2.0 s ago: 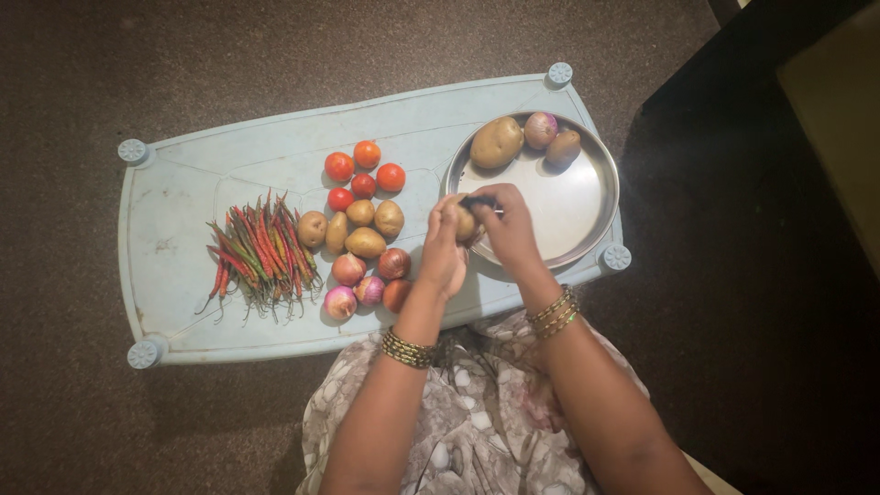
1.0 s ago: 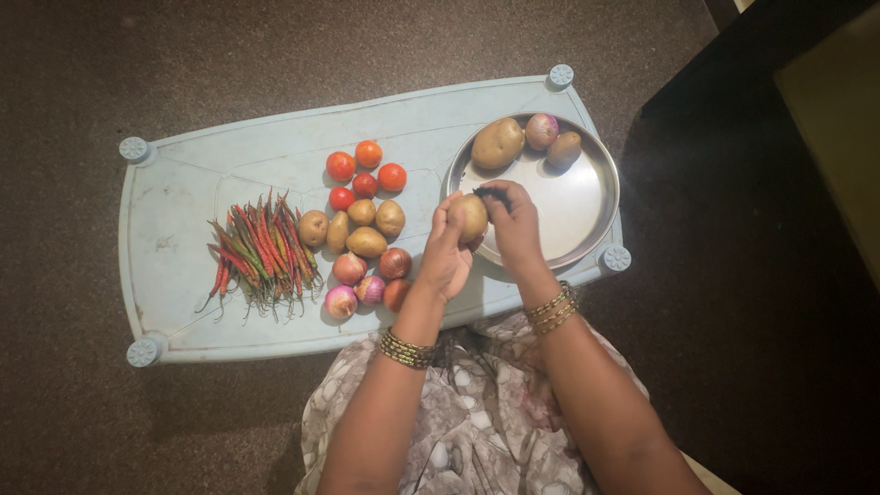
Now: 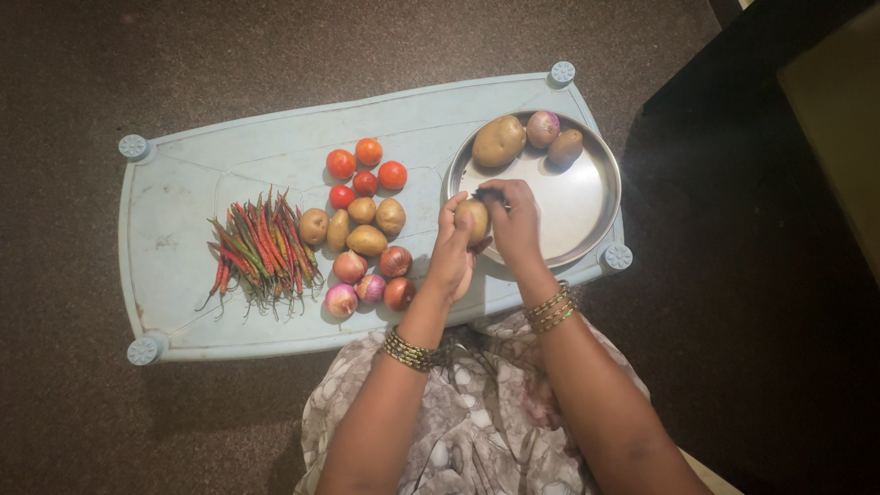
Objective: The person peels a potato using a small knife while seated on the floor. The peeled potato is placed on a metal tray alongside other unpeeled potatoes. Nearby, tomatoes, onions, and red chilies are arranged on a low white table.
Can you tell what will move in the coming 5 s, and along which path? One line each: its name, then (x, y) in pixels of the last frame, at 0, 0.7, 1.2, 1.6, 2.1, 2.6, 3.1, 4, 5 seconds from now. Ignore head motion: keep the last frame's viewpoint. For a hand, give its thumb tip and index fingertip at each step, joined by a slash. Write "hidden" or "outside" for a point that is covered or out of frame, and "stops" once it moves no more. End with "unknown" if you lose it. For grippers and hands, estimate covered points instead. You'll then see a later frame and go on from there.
round light brown potato: (470, 221) (454, 207) (470, 219) (441, 203) (471, 214) (444, 205) (471, 219) (450, 209) (439, 202)
small black peeling tool: (490, 195) (454, 225) (490, 190) (452, 228) (491, 190) (463, 216) (487, 196) (472, 210) (450, 226)
left hand: (464, 211)/(466, 193) (427, 199)/(448, 185) (463, 209)/(463, 193) (425, 200)/(428, 191) (458, 207)/(461, 196) (427, 198)/(434, 190) (472, 213)/(467, 193) (434, 199)/(445, 191) (423, 194)/(430, 185)
right hand: (488, 198)/(486, 187) (456, 225)/(451, 214) (490, 193)/(484, 187) (460, 234)/(447, 221) (489, 193)/(486, 187) (459, 222)/(460, 211) (485, 199)/(484, 189) (472, 218)/(466, 203) (454, 229)/(448, 217)

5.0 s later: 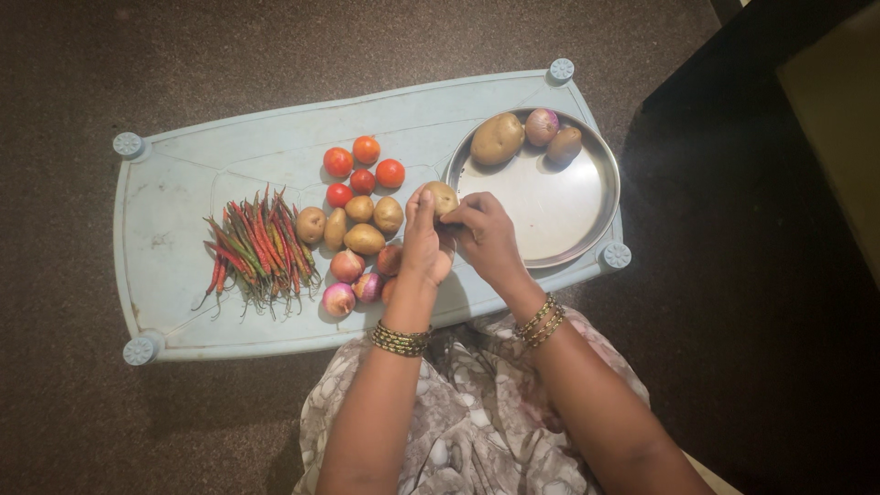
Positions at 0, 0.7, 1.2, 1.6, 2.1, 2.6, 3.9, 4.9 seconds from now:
round light brown potato: (439, 202) (473, 222) (435, 202) (455, 212) (441, 207) (459, 217) (472, 216) (443, 204)
small black peeling tool: (450, 226) (487, 195) (458, 224) (484, 199) (466, 212) (480, 203) (492, 194) (471, 218)
left hand: (423, 194)/(430, 185) (461, 207)/(468, 198) (411, 195)/(431, 191) (430, 199)/(452, 196) (418, 198)/(432, 194) (441, 204)/(448, 192) (477, 210)/(472, 192) (417, 198)/(440, 191)
right hand: (454, 229)/(448, 217) (485, 199)/(479, 191) (456, 230)/(449, 217) (479, 201)/(475, 189) (466, 217)/(459, 205) (485, 209)/(475, 195) (493, 196)/(488, 188) (470, 221)/(469, 211)

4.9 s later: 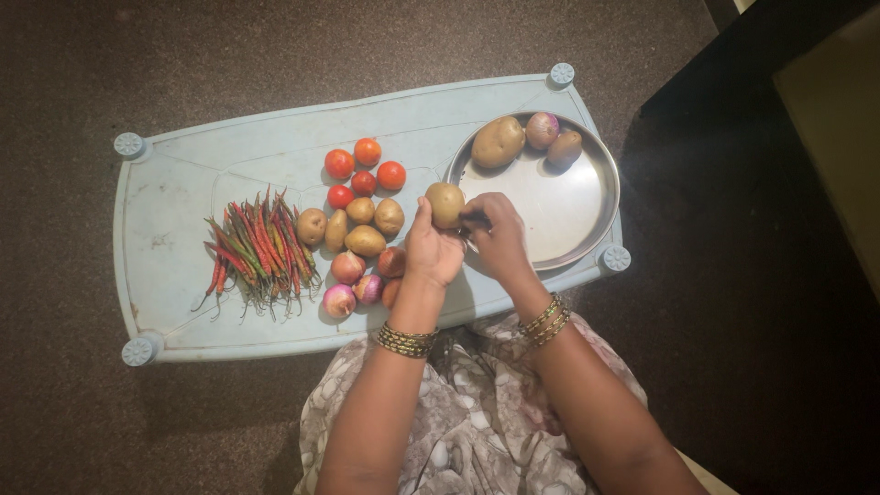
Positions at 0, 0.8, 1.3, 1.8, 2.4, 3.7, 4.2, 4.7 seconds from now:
round light brown potato: (444, 205) (446, 207) (470, 224) (468, 223) (468, 219) (448, 207) (468, 217) (449, 207)
small black peeling tool: (473, 219) (452, 229) (482, 205) (487, 200) (490, 196) (459, 227) (496, 197) (449, 235)
left hand: (419, 199)/(442, 191) (425, 199)/(435, 192) (460, 206)/(469, 199) (469, 210)/(461, 198) (459, 209)/(454, 196) (428, 198)/(442, 193) (452, 204)/(463, 193) (425, 198)/(440, 189)
right hand: (471, 222)/(470, 212) (457, 235)/(450, 221) (478, 207)/(475, 196) (483, 203)/(480, 197) (488, 201)/(484, 193) (457, 233)/(454, 221) (490, 203)/(488, 191) (456, 238)/(443, 226)

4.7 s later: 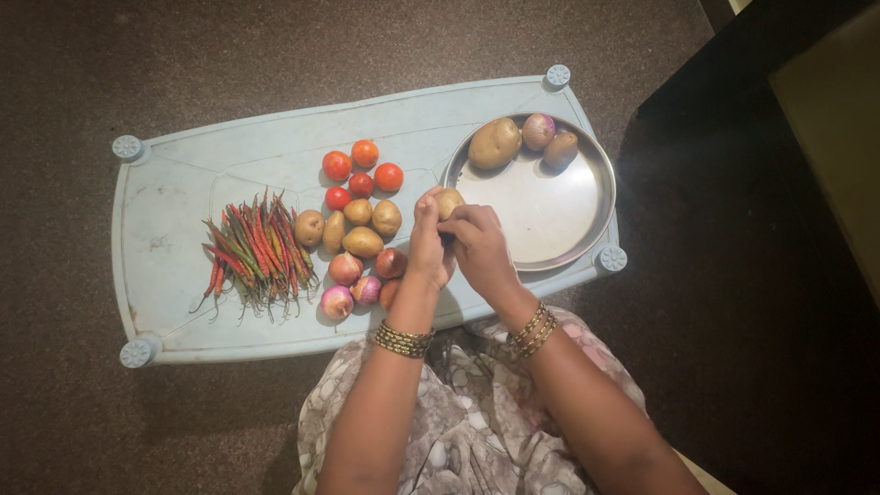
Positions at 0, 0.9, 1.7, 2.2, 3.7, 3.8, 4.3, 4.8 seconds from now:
round light brown potato: (448, 208) (454, 211) (467, 221) (468, 226) (475, 226) (470, 227) (439, 211) (450, 207)
small black peeling tool: (448, 235) (453, 232) (487, 200) (481, 202) (491, 195) (483, 202) (457, 236) (465, 225)
left hand: (424, 199)/(440, 189) (421, 201)/(452, 191) (449, 204)/(458, 197) (457, 205)/(461, 196) (462, 209)/(469, 198) (455, 207)/(465, 199) (417, 198)/(434, 198) (437, 201)/(442, 179)
right hand: (456, 239)/(442, 227) (455, 232)/(448, 223) (485, 206)/(484, 196) (482, 208)/(477, 197) (490, 201)/(483, 188) (486, 206)/(476, 193) (462, 237)/(452, 231) (466, 227)/(463, 216)

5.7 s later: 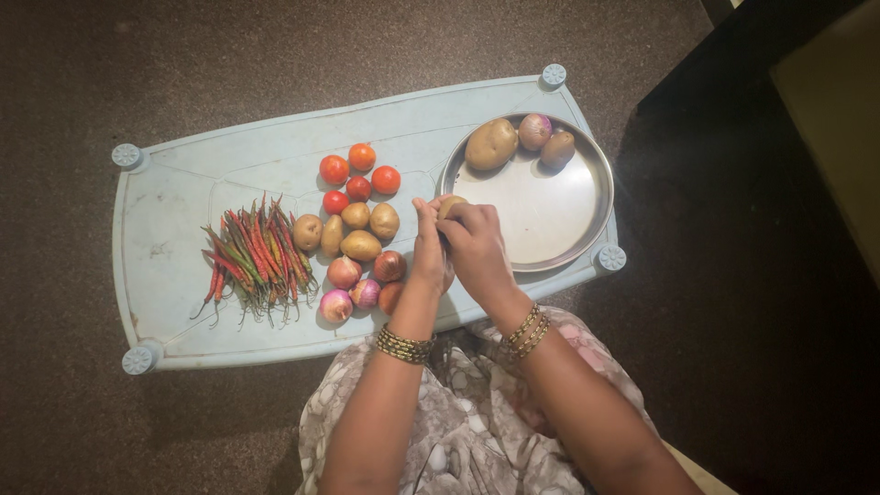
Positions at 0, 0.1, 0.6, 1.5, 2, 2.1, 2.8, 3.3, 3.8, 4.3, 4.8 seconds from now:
round light brown potato: (451, 212) (451, 211) (465, 220) (456, 213) (460, 219) (457, 218) (448, 213) (466, 222) (433, 209) (458, 220) (438, 210)
small black peeling tool: (445, 237) (450, 226) (488, 198) (461, 223) (486, 202) (482, 204) (463, 221) (486, 197) (460, 227) (483, 196) (452, 227)
left hand: (415, 202)/(456, 195) (421, 202)/(458, 197) (456, 208)/(458, 197) (439, 203)/(446, 191) (435, 206)/(446, 193) (437, 205)/(445, 194) (437, 205)/(439, 190) (448, 206)/(455, 193) (408, 199)/(428, 197) (458, 211)/(451, 200) (421, 199)/(428, 188)
right hand: (446, 238)/(438, 221) (451, 229)/(448, 213) (484, 200)/(481, 197) (464, 223)/(459, 206) (480, 204)/(476, 200) (476, 210)/(475, 200) (467, 224)/(458, 210) (479, 201)/(479, 197) (454, 234)/(452, 223) (474, 200)/(472, 193) (449, 231)/(448, 218)

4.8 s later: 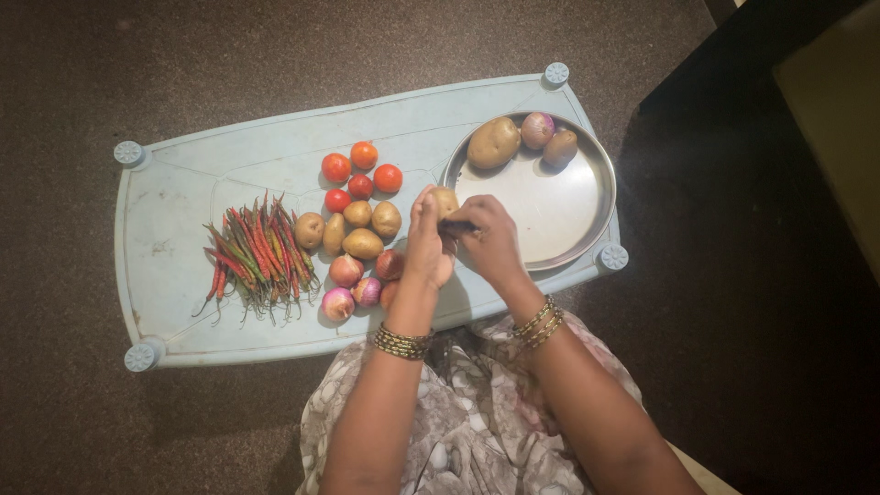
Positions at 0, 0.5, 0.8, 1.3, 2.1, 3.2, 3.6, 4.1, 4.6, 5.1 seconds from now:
round light brown potato: (441, 208) (462, 215) (468, 217) (440, 204) (450, 205) (447, 208) (452, 216) (464, 220) (446, 208) (467, 224)
small black peeling tool: (455, 226) (488, 194) (487, 196) (459, 217) (446, 231) (454, 222) (469, 209) (483, 196) (454, 224) (481, 197)
left hand: (424, 197)/(431, 186) (459, 207)/(458, 190) (455, 205)/(459, 189) (420, 195)/(435, 188) (420, 199)/(446, 187) (429, 201)/(435, 192) (438, 202)/(444, 192) (457, 208)/(459, 194) (430, 198)/(437, 188) (455, 210)/(461, 201)
right hand: (453, 229)/(451, 216) (482, 199)/(481, 191) (484, 201)/(482, 193) (460, 220)/(457, 208) (457, 235)/(444, 219) (457, 227)/(453, 212) (473, 216)/(465, 198) (481, 202)/(481, 193) (463, 226)/(454, 210) (482, 202)/(478, 194)

